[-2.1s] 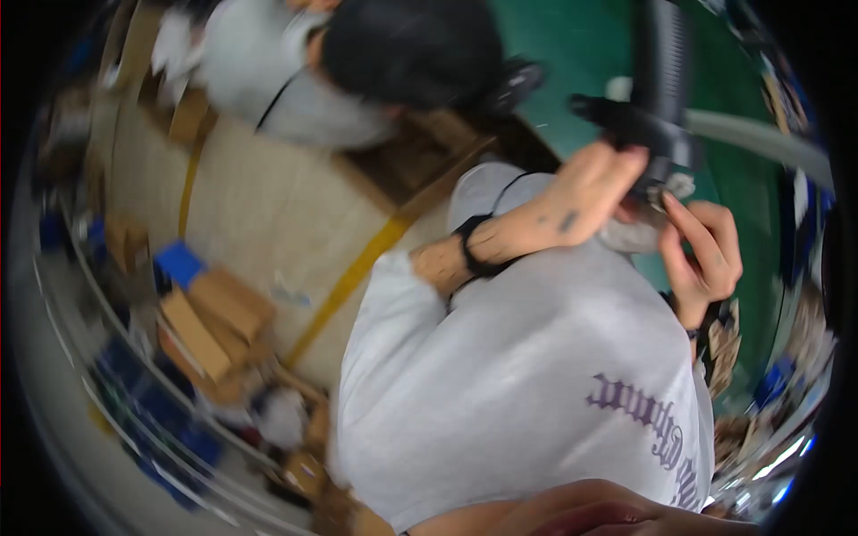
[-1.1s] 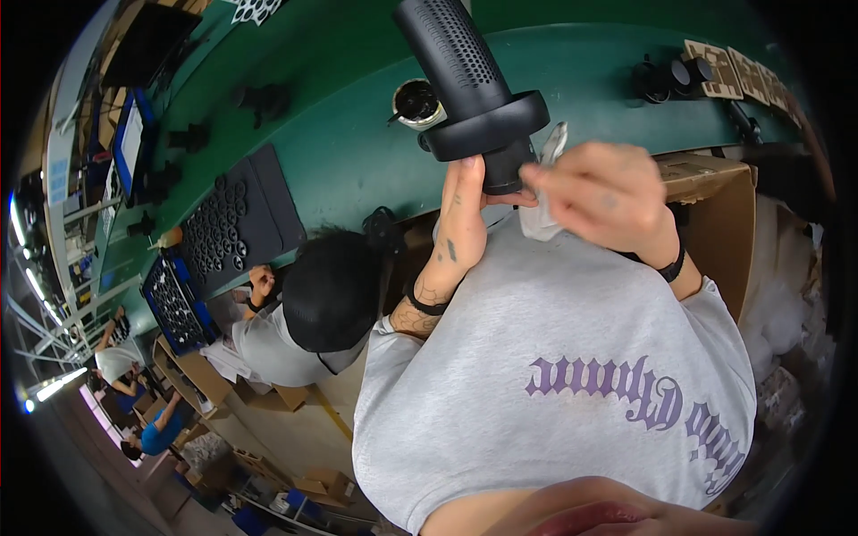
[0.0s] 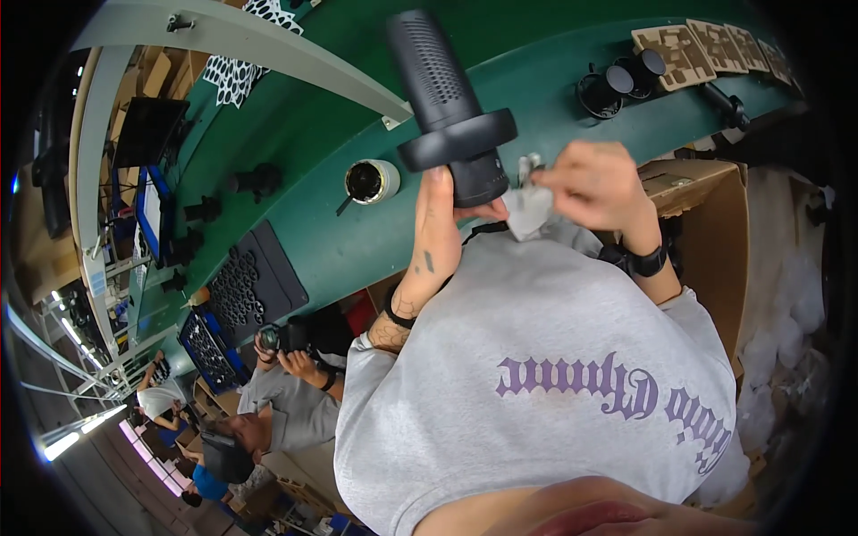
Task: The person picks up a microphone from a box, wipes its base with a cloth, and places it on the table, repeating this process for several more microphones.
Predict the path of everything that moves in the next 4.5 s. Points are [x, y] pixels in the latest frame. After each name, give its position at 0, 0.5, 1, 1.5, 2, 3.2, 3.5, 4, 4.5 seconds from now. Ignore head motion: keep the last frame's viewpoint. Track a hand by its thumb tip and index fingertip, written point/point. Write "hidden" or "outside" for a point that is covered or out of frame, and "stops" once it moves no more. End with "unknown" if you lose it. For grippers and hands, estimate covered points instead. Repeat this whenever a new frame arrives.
black microphone with shock mount: [449, 114] [476, 124] [544, 149] [597, 145] [597, 145] [597, 145] hidden hidden hidden
stained white cloth: [528, 201] [503, 151] stops
black microphone with shock mount: hidden hidden hidden hidden hidden [643, 229] [633, 223] [633, 228] [619, 218]
left hand: [436, 160]/[478, 151] [426, 153]/[508, 165] [496, 175]/[520, 197] [463, 171]/[466, 164] [453, 190]/[457, 181] [605, 267]/[636, 198] [589, 281]/[623, 243] [597, 297]/[613, 277] [592, 303]/[590, 280]
right hand: [560, 179]/[537, 166] [543, 78]/[486, 78] [561, 121]/[547, 85] [619, 158]/[644, 139] [611, 264]/[617, 248] [718, 218]/[696, 164] [707, 176]/[674, 123] [716, 163]/[672, 98] [692, 139]/[639, 86]

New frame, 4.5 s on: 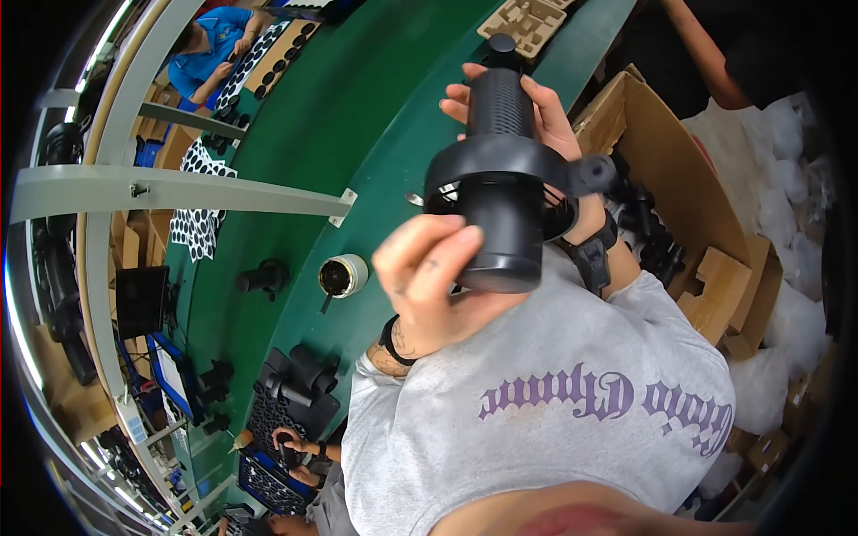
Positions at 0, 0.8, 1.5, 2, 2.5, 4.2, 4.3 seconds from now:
black microphone with shock mount: [503, 178] [493, 174] [528, 172] [448, 159] [449, 159] [499, 176] [497, 177]
left hand: [530, 260]/[478, 232] [521, 268]/[548, 269] [499, 284]/[463, 207] [488, 227]/[445, 174] [483, 215]/[440, 174] [496, 267]/[533, 248] [500, 265]/[538, 252]
right hand: [531, 76]/[468, 71] [507, 79]/[452, 84] [590, 92]/[532, 46] [501, 183]/[501, 170] [499, 191]/[493, 202] [515, 73]/[473, 82] [514, 71]/[471, 81]

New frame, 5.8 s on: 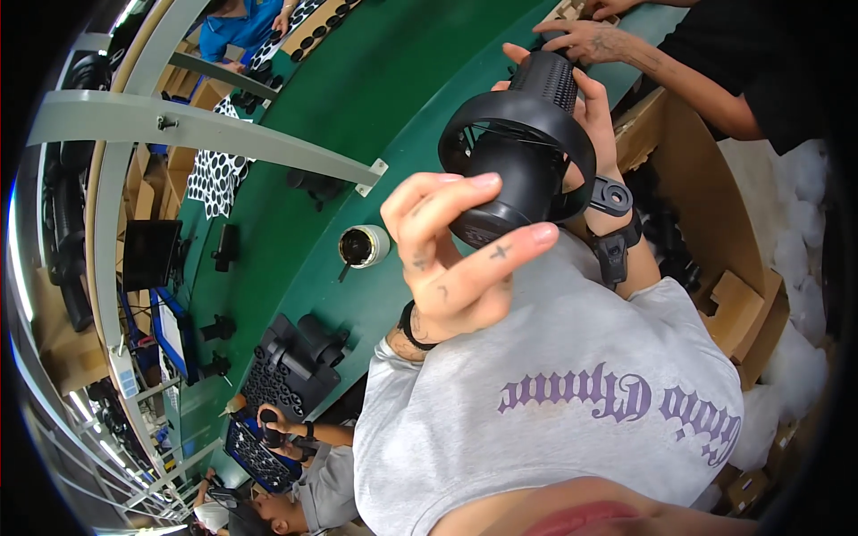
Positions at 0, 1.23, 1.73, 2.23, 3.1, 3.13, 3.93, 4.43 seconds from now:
black microphone with shock mount: [520, 150] [509, 147] [533, 121] [531, 130] [438, 78] [438, 81] [451, 107] [451, 107]
black microphone with shock mount: [315, 185] [315, 185] [315, 185] [315, 185] [315, 185] [315, 185] [316, 155] [321, 206]
left hand: [502, 240]/[545, 225] [442, 226]/[424, 157] [497, 178]/[516, 160] [521, 195]/[545, 192] [432, 215]/[438, 211] [429, 213]/[433, 208] [423, 216]/[419, 205] [416, 191]/[350, 155]
right hand: [577, 68]/[506, 51] [558, 68]/[502, 67] [582, 53]/[524, 43] [510, 54]/[526, 34] [453, 69]/[455, 39] [450, 78]/[450, 49] [364, 135]/[347, 120] [506, 94]/[483, 61]

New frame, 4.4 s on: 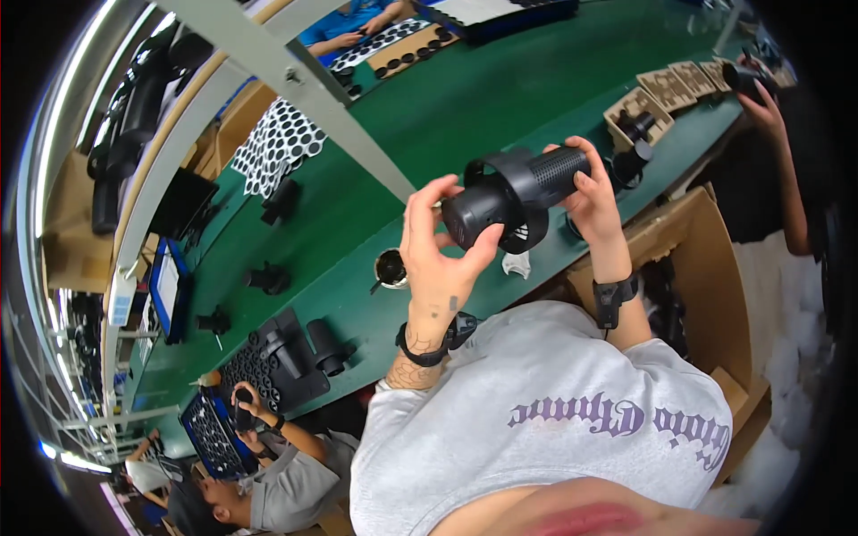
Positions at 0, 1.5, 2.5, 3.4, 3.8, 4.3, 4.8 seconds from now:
black microphone with shock mount: [516, 196] [612, 240] [570, 221] [576, 228] [570, 225] [569, 215] [619, 193]
left hand: [492, 226]/[444, 178] [590, 321]/[605, 321] [580, 287]/[524, 229] [569, 276]/[522, 262] [538, 257]/[525, 243] [514, 239]/[526, 213] [500, 235]/[494, 207]
right hand: [580, 169]/[566, 136] [630, 167]/[588, 149] [606, 160]/[562, 145] [601, 158]/[561, 147] [602, 158]/[560, 149] [610, 158]/[575, 154] [680, 168]/[671, 158]

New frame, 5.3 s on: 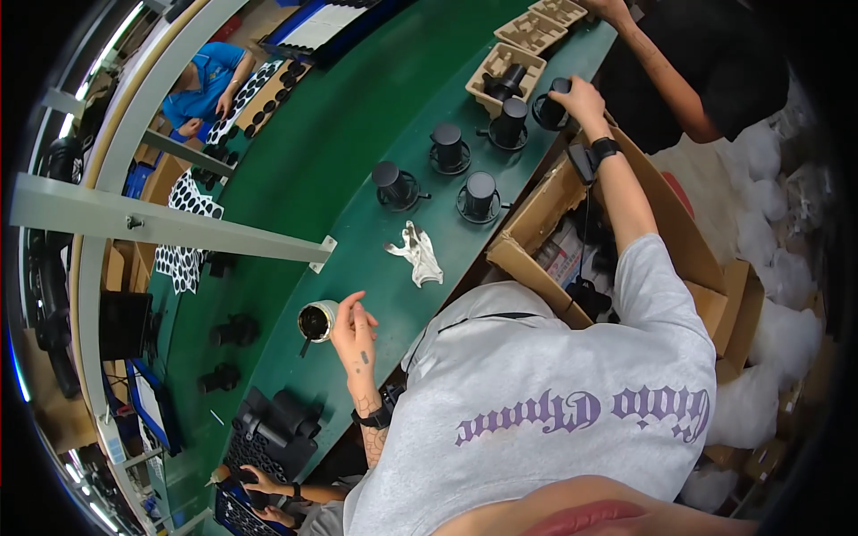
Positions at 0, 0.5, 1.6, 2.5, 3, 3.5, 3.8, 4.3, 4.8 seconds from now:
black microphone with shock mount: [214, 271] [214, 271] [242, 225] [260, 268] [337, 232] [403, 245] [406, 269] [423, 257] [440, 248]
left hand: [358, 302]/[363, 293] [357, 361]/[357, 352] [332, 365]/[318, 364] [355, 319]/[265, 325] [394, 296]/[309, 303] [424, 325]/[434, 325] [444, 331]/[462, 351] [475, 353]/[487, 361] [472, 328]/[501, 351]
right hand: [552, 95]/[570, 85] [556, 61]/[565, 53] [240, 228]/[244, 214] [320, 260]/[307, 228] [425, 97]/[364, 110] [416, 111]/[374, 117] [412, 127]/[362, 137] [422, 128]/[376, 132] [444, 116]/[382, 139]

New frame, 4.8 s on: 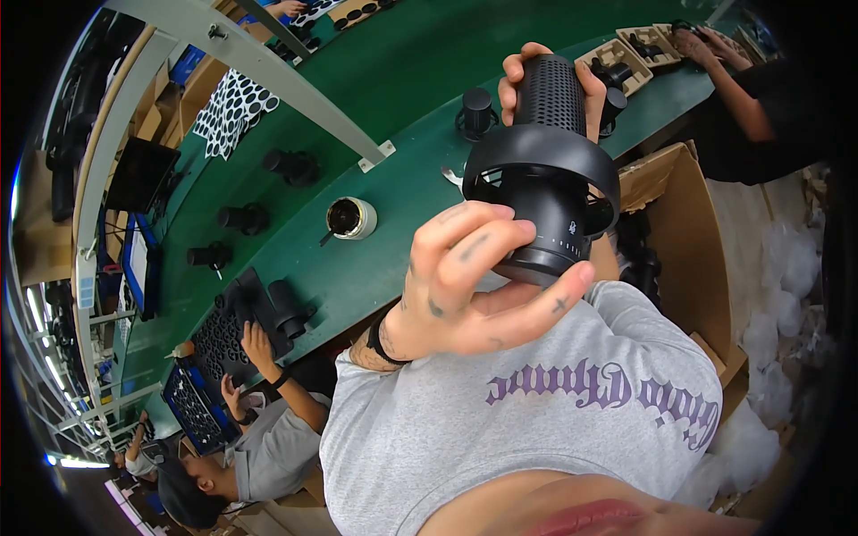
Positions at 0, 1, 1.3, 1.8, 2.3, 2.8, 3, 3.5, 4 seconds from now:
black microphone with shock mount: [546, 167] [491, 135] [460, 85] [563, 72] [561, 68] [557, 64] stops
black microphone with shock mount: [291, 166] [291, 166] [291, 166] [291, 166] [291, 166] [305, 185] [332, 189] [499, 225] [557, 248]
black microphone with shock mount: [243, 217] [243, 217] [243, 217] [243, 217] [243, 217] [243, 217] [264, 209] [437, 166] [519, 181]
left hand: [547, 257]/[587, 280] [463, 224]/[477, 214] [429, 203]/[410, 163] [328, 275]/[326, 270] [340, 268]/[322, 266] [345, 270]/[328, 268] [339, 271]/[321, 268] [302, 275]/[301, 264] [465, 206]/[453, 162]
right hand: [584, 61]/[521, 51] [573, 101]/[502, 49] [486, 53]/[492, 32] [567, 54]/[575, 43] [296, 161]/[284, 146] [269, 187]/[235, 190] [258, 202]/[250, 201] [512, 173]/[505, 105] [579, 205]/[588, 141]

